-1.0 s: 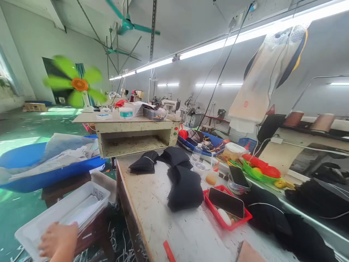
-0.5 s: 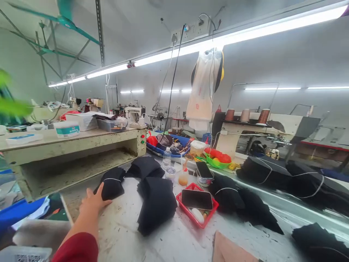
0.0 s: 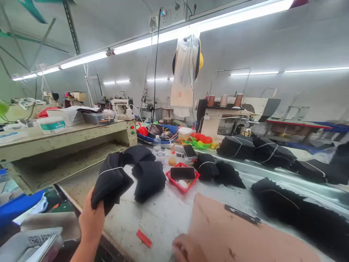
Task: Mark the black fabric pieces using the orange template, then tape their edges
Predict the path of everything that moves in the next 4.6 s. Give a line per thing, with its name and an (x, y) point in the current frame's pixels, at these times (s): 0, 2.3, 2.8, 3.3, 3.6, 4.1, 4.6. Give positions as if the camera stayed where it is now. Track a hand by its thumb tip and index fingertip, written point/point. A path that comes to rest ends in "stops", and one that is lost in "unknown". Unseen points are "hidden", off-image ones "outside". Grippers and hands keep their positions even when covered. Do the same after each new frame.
stack of black fabric pieces: (111, 182) outside outside outside outside outside outside
single black fabric piece: hidden hidden hidden outside outside outside (213, 211)
white tie string: (112, 170) (210, 255) hidden hidden hidden hidden hidden
left hand: (100, 196)/(95, 186) outside unknown
right hand: (177, 238)/(174, 239) outside outside outside outside outside outside

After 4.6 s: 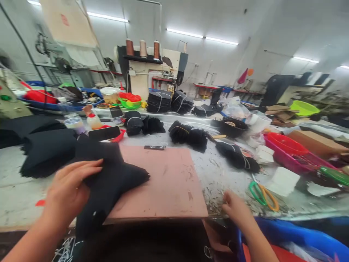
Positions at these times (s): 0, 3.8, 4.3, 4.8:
stack of black fabric pieces: (106, 188) (75, 179) (73, 183) (73, 183)
single black fabric piece: (98, 160) hidden (128, 176) hidden
orange template: hidden (189, 195) (147, 192) (139, 186)
left hand: (84, 190)/(99, 179) (92, 184)/(99, 181) (142, 185)/(141, 170) (144, 216)/(150, 191)
right hand: (226, 205)/(220, 201) (199, 198)/(200, 193) (165, 192)/(166, 182) (154, 192)/(149, 185)

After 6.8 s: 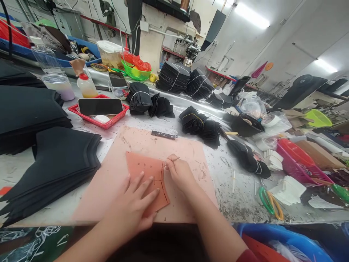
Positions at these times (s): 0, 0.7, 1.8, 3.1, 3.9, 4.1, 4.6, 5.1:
thin silver marking pen: (172, 162) (173, 168) (173, 181) (170, 172) (167, 178) (174, 207) (172, 173) (171, 164)
right hand: (167, 159)/(166, 167) (169, 165)/(165, 174) (166, 178)/(166, 190) (162, 173)/(165, 183) (163, 178)/(163, 186) (171, 200)/(170, 211) (164, 172)/(163, 183) (165, 165)/(165, 173)

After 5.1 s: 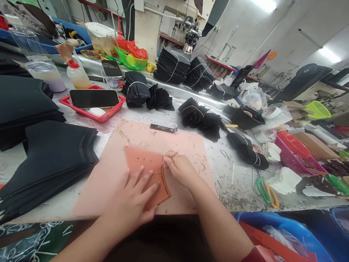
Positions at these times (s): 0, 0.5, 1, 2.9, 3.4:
orange template: (146, 175) (147, 174) (116, 180) (122, 180) (109, 174)
thin silver marking pen: (171, 158) (171, 156) (188, 183) hidden hidden
left hand: (155, 202)/(159, 184) (156, 201)/(158, 184) (122, 208)/(132, 188) (125, 208)/(134, 188) (157, 179)/(162, 172)
right hand: (165, 159)/(165, 167) (166, 153)/(166, 162) (180, 173)/(175, 174) (214, 191)/(208, 195) unknown

